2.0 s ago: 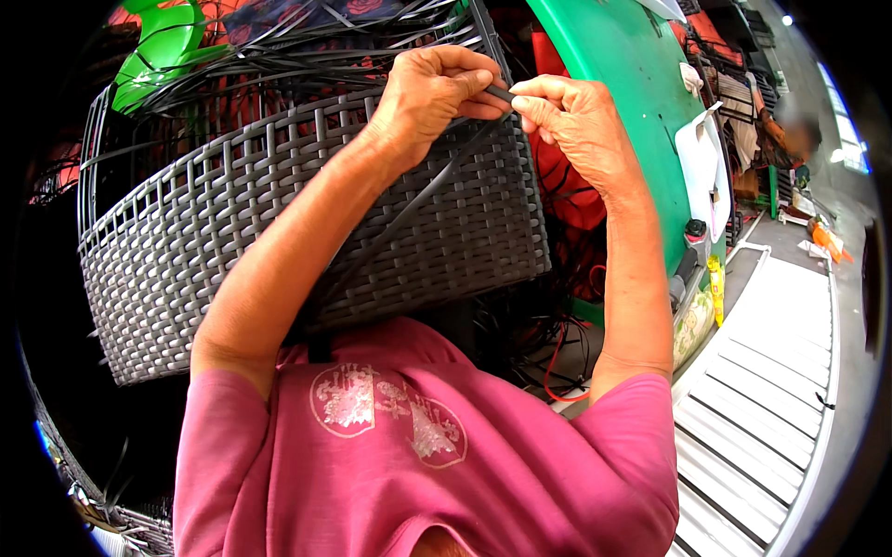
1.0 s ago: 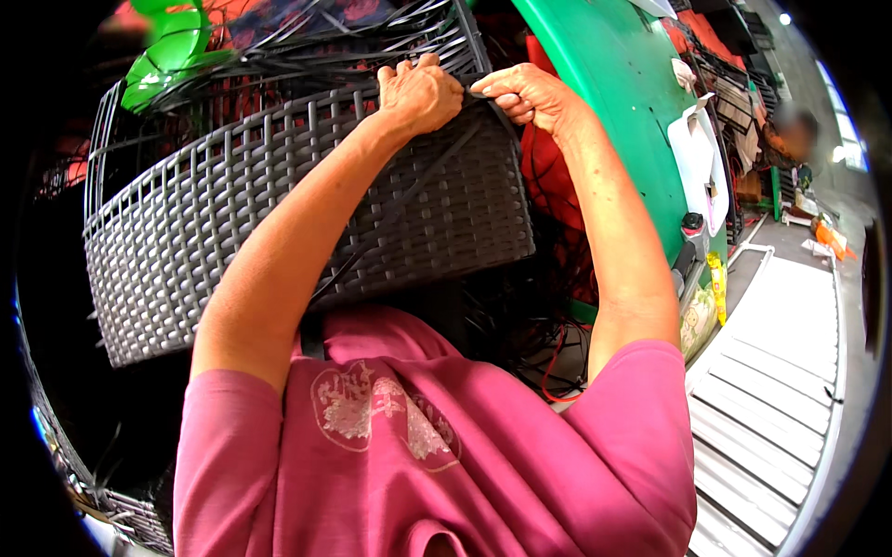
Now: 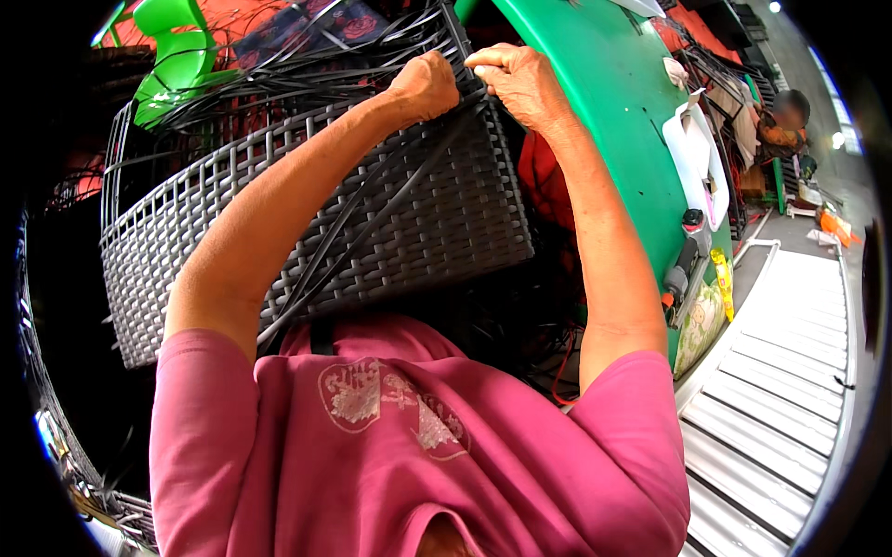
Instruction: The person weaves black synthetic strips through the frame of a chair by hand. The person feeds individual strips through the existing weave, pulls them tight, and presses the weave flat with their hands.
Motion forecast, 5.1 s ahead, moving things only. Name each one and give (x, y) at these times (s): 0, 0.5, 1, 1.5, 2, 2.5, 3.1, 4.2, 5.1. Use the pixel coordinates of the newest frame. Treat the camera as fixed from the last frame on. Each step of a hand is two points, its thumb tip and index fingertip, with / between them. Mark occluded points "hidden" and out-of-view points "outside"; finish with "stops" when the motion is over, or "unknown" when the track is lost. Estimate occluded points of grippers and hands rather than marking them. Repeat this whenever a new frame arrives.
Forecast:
black synthetic weaving strip: (464, 72) (426, 86) (435, 109) (431, 109) (422, 94) (426, 107) (426, 91) (392, 110) (364, 86)
left hand: (437, 101)/(435, 97) (414, 77)/(414, 75) (418, 121)/(412, 113) (418, 114)/(412, 110) (416, 79)/(413, 79) (412, 117)/(414, 112) (405, 102)/(404, 97) (383, 112)/(376, 113) (357, 96)/(357, 93)
right hand: (479, 67)/(468, 55) (440, 98)/(432, 91) (456, 107)/(453, 103) (441, 104)/(442, 111) (435, 102)/(438, 114) (438, 108)/(453, 109) (439, 97)/(434, 91) (409, 109)/(414, 108) (381, 98)/(377, 83)

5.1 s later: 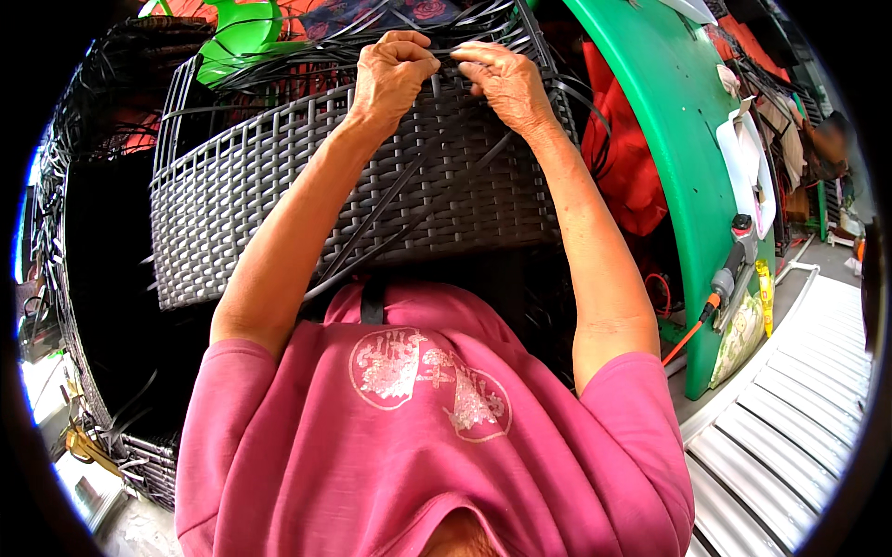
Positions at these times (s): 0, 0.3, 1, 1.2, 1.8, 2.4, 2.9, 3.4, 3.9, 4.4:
black synthetic weaving strip: (443, 56) (423, 74) (399, 67) (382, 83) (380, 94) (341, 98) (339, 94) (298, 110) (306, 111) (259, 110)
left hand: (436, 63)/(436, 61) (407, 85)/(405, 81) (394, 70)/(394, 72) (364, 82)/(362, 83) (372, 95)/(368, 95) (329, 104)/(325, 104) (326, 103)/(324, 102) (283, 115)/(282, 112) (304, 117)/(299, 115) (248, 108)/(251, 104)
right hand: (459, 68)/(455, 55) (437, 81)/(437, 76) (407, 76)/(402, 70) (395, 84)/(396, 83) (385, 93)/(385, 87) (352, 97)/(358, 92) (346, 90)/(346, 84) (312, 104)/(315, 104) (309, 108)/(308, 106) (265, 114)/(261, 110)

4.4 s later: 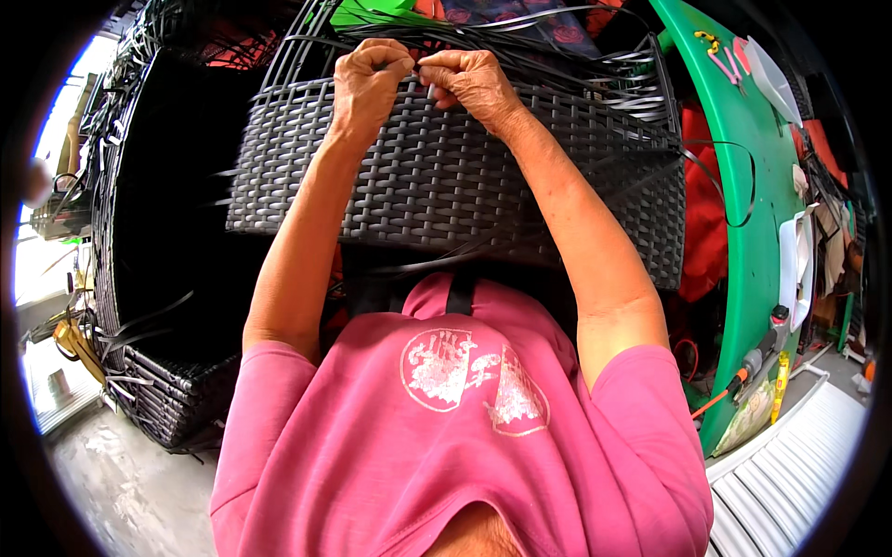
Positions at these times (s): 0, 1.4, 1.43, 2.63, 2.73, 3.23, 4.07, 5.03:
black synthetic weaving strip: (417, 67) (378, 85) (378, 85) (350, 87) (348, 87) (316, 81) (284, 77) (274, 91)
left hand: (405, 61)/(408, 58) (373, 92)/(372, 90) (372, 91)/(371, 90) (345, 90)/(344, 90) (344, 84)/(340, 88) (300, 74)/(304, 79) (281, 76)/(280, 77) (253, 80)/(253, 80)
right hand: (423, 74)/(418, 68) (382, 89)/(385, 78) (381, 89)/(383, 78) (352, 90)/(356, 82) (350, 87)/(353, 79) (322, 81)/(328, 84) (291, 82)/(290, 76) (302, 89)/(303, 79)

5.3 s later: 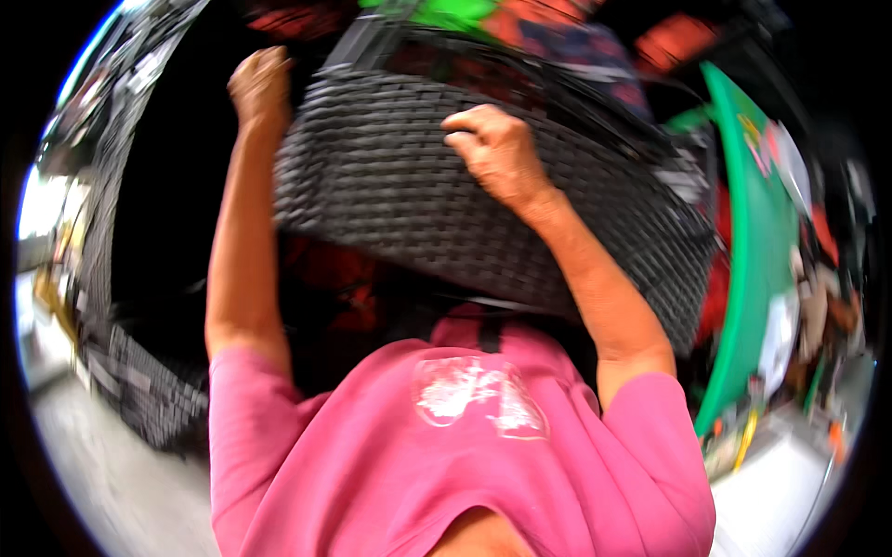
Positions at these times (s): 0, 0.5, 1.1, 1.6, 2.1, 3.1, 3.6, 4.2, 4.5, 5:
black synthetic weaving strip: (304, 71) (532, 131) (562, 142) (532, 131) (261, 78) (242, 93) (249, 53) outside (311, 53) (319, 73)
left hand: (279, 67)/(280, 57) (271, 73)/(280, 72) (258, 74)/(256, 72) (150, 94)/(150, 94) (259, 88)/(264, 98) (273, 82)/(271, 89) (281, 22)/(301, 23) (300, 96)/(308, 96) (318, 79)/(313, 91) (319, 88)/(317, 91)
right hand: (452, 135)/(450, 124) (740, 245)/(752, 252) (759, 221)/(766, 212) (717, 221)/(725, 214) (711, 215)/(713, 212) (708, 154)/(711, 146) (176, 39)/(192, 46) outside (302, 44)/(309, 42) (321, 71)/(330, 59)

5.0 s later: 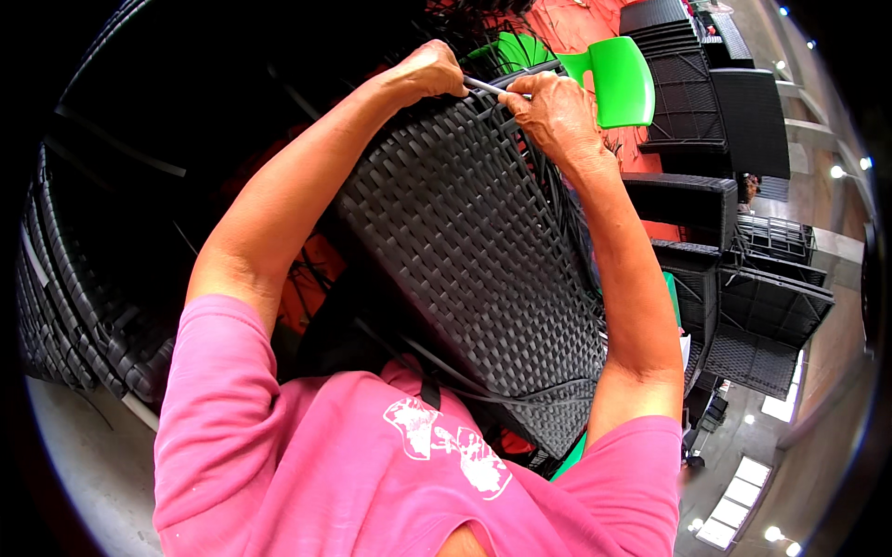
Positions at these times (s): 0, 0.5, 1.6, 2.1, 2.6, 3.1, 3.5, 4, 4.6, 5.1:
black synthetic weaving strip: (485, 86) (503, 30) (582, 73) (506, 54) (486, 99) (480, 110) (480, 109) (462, 80) (424, 10) (446, 17)
left hand: (463, 91)/(454, 88) (448, 57)/(451, 52) (559, 127)/(554, 125) (524, 198)/(525, 197) (447, 81)/(456, 78) (448, 87)/(455, 83) (447, 89)/(460, 82) (447, 46)/(439, 44) (549, 57)/(584, 27) (479, 121)/(469, 71)
right hand: (504, 97)/(513, 93) (522, 48)/(527, 53) (601, 14)/(581, 15) (535, 74)/(510, 92) (513, 124)/(508, 129) (510, 123)/(504, 124) (508, 141)/(504, 137) (496, 111)/(516, 112) (485, 248)/(527, 220) (510, 299)/(551, 279)

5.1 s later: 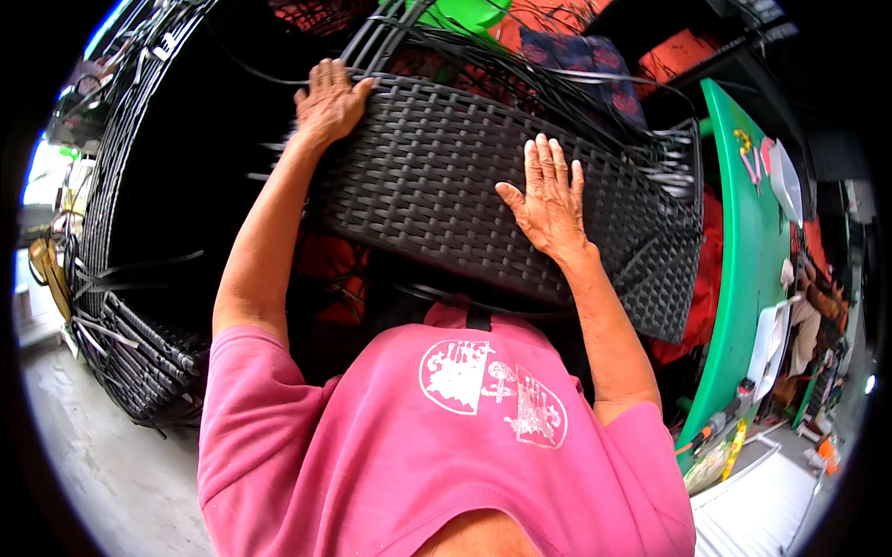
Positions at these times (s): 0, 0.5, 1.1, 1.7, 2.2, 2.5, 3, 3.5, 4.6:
black synthetic weaving strip: (644, 276) (644, 276) (636, 262) (646, 202) (555, 233) (623, 266) (686, 282) (652, 209) (646, 203)
left hand: (368, 79)/(336, 58) (525, 159)/(522, 106) (595, 237)/(612, 213) (677, 217)/(660, 214) (553, 241)/(537, 253) (520, 243)/(519, 242) (691, 212)/(654, 232) (678, 202)/(663, 210) (668, 188)/(657, 200)
right hand: (499, 188)/(534, 144) (536, 212)/(577, 177) (603, 285)/(608, 276) (702, 232)/(704, 221) (649, 262)/(650, 256) (744, 305)/(746, 302) (686, 333)/(699, 326) (703, 247)/(708, 241) (679, 225)/(685, 222)

